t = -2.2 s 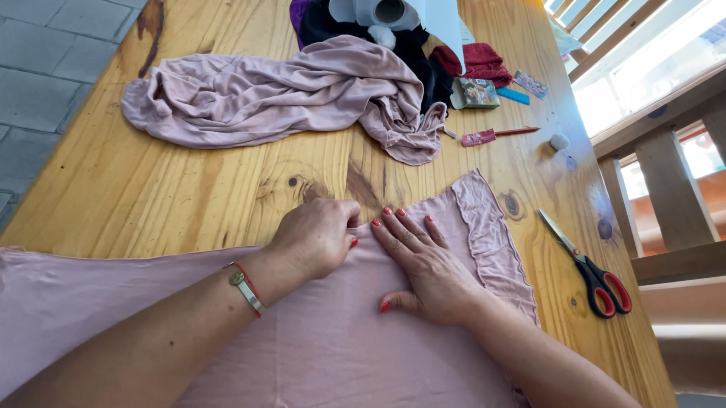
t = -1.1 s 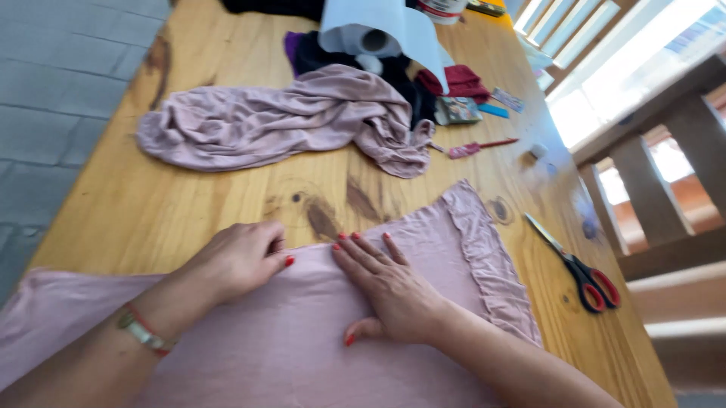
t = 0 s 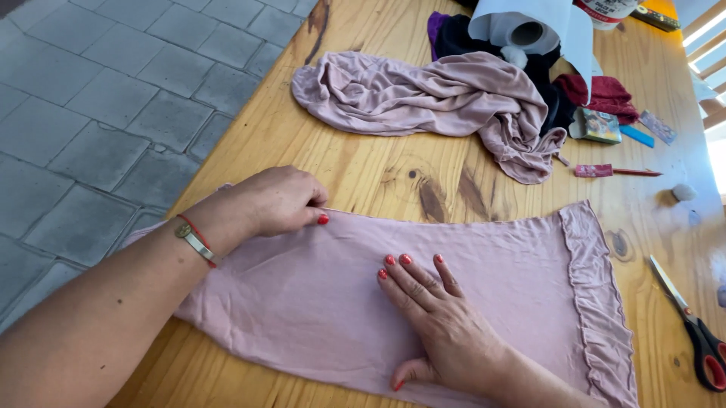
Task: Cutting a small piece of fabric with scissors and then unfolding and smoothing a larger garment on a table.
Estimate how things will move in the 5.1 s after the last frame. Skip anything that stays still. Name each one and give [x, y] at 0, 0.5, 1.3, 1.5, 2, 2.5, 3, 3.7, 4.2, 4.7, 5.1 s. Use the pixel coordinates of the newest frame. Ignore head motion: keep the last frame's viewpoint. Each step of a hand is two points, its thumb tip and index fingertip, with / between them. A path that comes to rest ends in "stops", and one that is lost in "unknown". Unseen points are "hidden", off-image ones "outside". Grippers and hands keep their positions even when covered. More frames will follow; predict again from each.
pink garment with ruffled hem: [380, 300] [410, 296] [411, 289] [414, 288] [429, 296] [420, 305] [418, 294] [420, 295] [369, 292] [405, 288] [395, 300]
left hand: [320, 219]/[300, 222] [284, 237]/[266, 221] [227, 216]/[200, 198] [230, 199]/[202, 191] [192, 203]/[166, 194] [251, 364]/[238, 370] [271, 321]/[269, 312] [134, 340]/[143, 335] [286, 320]/[262, 215] [337, 329]/[359, 232] [348, 353]/[377, 253]
right hand: [388, 392]/[378, 280] outside/[346, 313] [364, 402]/[337, 306] [359, 403]/[327, 311] outside/[298, 335] outside/[290, 340] [310, 336]/[310, 337] outside/[296, 366] [445, 351]/[475, 244] [529, 292]/[569, 238] [530, 273]/[558, 222]

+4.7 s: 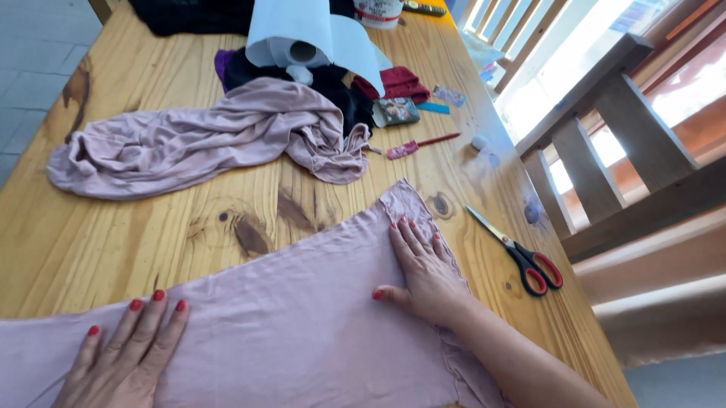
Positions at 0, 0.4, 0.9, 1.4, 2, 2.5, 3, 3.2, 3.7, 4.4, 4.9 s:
pink garment with ruffled hem: [272, 334] [248, 357] [200, 375] [200, 373] [205, 372] [259, 355] [288, 336] [289, 322] outside stops
black shorts with purple waistband: [312, 85] [312, 85] [312, 85] [312, 85] [312, 85] [312, 85] [312, 85] [312, 85] [300, 90] [381, 37] [548, 144]
crumpled pink fabric piece: [216, 142] [216, 142] [216, 142] [216, 142] [216, 142] [216, 142] [216, 142] [216, 142] [211, 147] [186, 151] [186, 151]
left hand: outside/[179, 306] outside/[195, 322] outside/[186, 339] outside/[193, 345] outside/[181, 311] outside/[214, 302] [226, 378]/[246, 321] [227, 358]/[253, 311] [337, 204]/[335, 161] [379, 131]/[347, 87] [567, 132]/[584, 69]
right hand: [373, 289]/[394, 225] [367, 272]/[373, 217] [197, 300]/[183, 284] [202, 296]/[181, 288] outside/[214, 287] [314, 319]/[328, 226] [372, 270]/[397, 205] [370, 208]/[386, 178] [344, 113]/[343, 105] outside outside

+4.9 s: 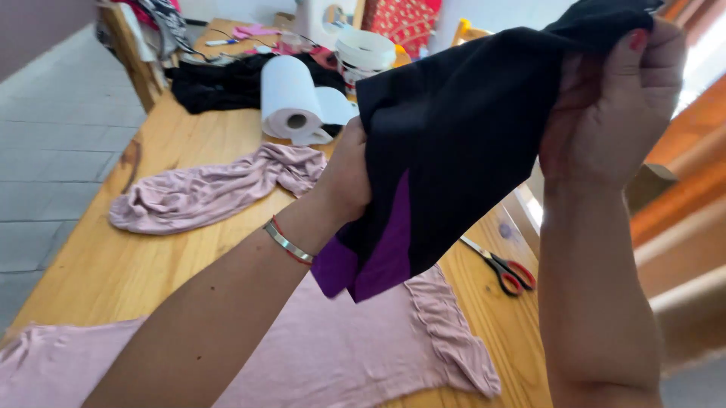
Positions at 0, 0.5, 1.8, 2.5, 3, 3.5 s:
black shorts with purple waistband: [454, 147] outside outside outside outside outside
left hand: [462, 139]/[469, 104] outside [671, 360]/[681, 349] outside outside outside
right hand: [636, 31]/[634, 37] outside outside outside outside outside

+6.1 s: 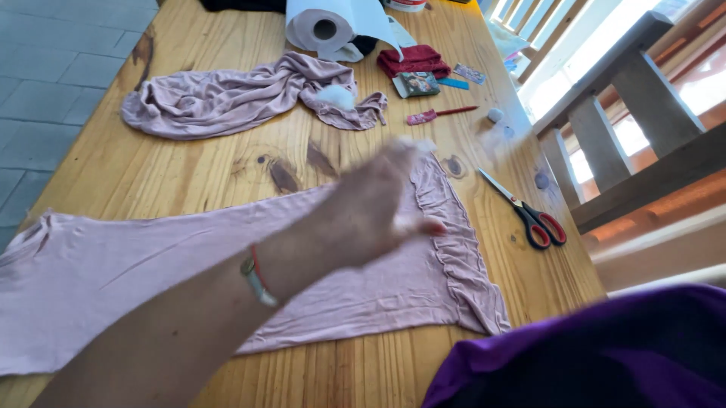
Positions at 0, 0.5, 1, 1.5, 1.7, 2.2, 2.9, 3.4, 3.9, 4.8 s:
black shorts with purple waistband: [601, 357] [562, 369] [397, 316] [433, 242] [332, 182] [296, 49] [260, 117] [245, 115] [201, 138] [209, 78]
white cotton wad: [335, 97] [301, 134] [301, 134] hidden hidden hidden hidden hidden hidden hidden
left hand: [434, 245]/[440, 171] outside [248, 230]/[249, 205] [26, 176]/outside outside outside outside outside outside outside
right hand: [634, 343]/[640, 322] outside [684, 257]/[669, 265] outside [673, 69]/[695, 44] outside outside outside [659, 63]/[661, 116] [544, 13]/outside

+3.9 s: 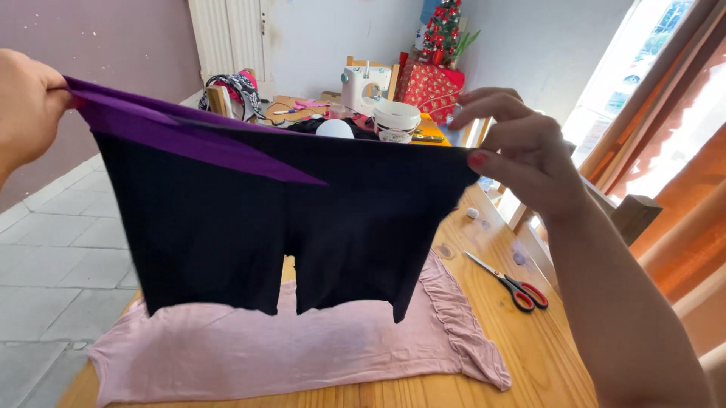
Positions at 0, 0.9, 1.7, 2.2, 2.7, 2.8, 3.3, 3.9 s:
black shorts with purple waistband: [284, 210] [287, 184] [302, 277] [327, 228] [347, 234] [347, 236] [343, 229] [318, 213]
left hand: [89, 89]/[84, 93] [101, 101]/[100, 90] [271, 124]/[290, 122] [290, 120]/[280, 124] [343, 268]/[329, 236] [342, 272]/[325, 237] [321, 257]/[318, 255] [257, 144]/[243, 125]
right hand: [472, 155]/[485, 174] [457, 143]/[469, 115] [341, 184]/[333, 169] [343, 135]/[362, 125] [362, 120]/[379, 120] [365, 117]/[382, 118] [366, 120]/[384, 121] [397, 143]/[404, 110]

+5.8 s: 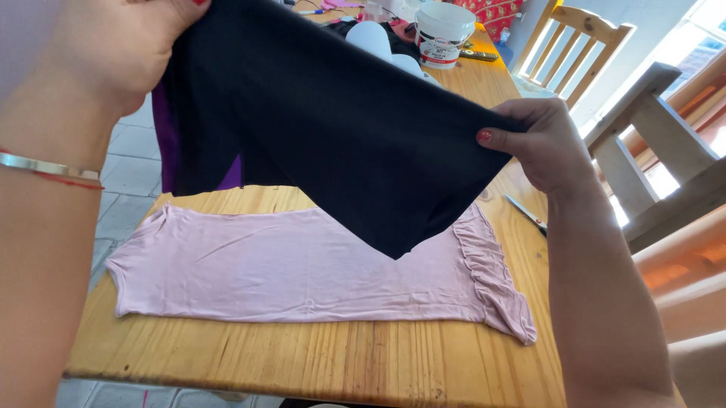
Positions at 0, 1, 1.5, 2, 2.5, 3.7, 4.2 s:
black shorts with purple waistband: [329, 125] [357, 302] [366, 296] [365, 307] [368, 312] [362, 310] [365, 303]
left hand: [202, 2]/outside [250, 396]/[255, 380] [349, 240]/[350, 225] [331, 289]/[332, 302] [397, 256]/[392, 261] [411, 258]/[405, 259] [433, 252]/[435, 257]
right hand: [465, 141]/[472, 123] [476, 343]/[450, 348] [416, 220]/[421, 216] [445, 328]/[442, 311] [434, 286]/[443, 272] [443, 313]/[426, 313] [446, 316]/[432, 341]

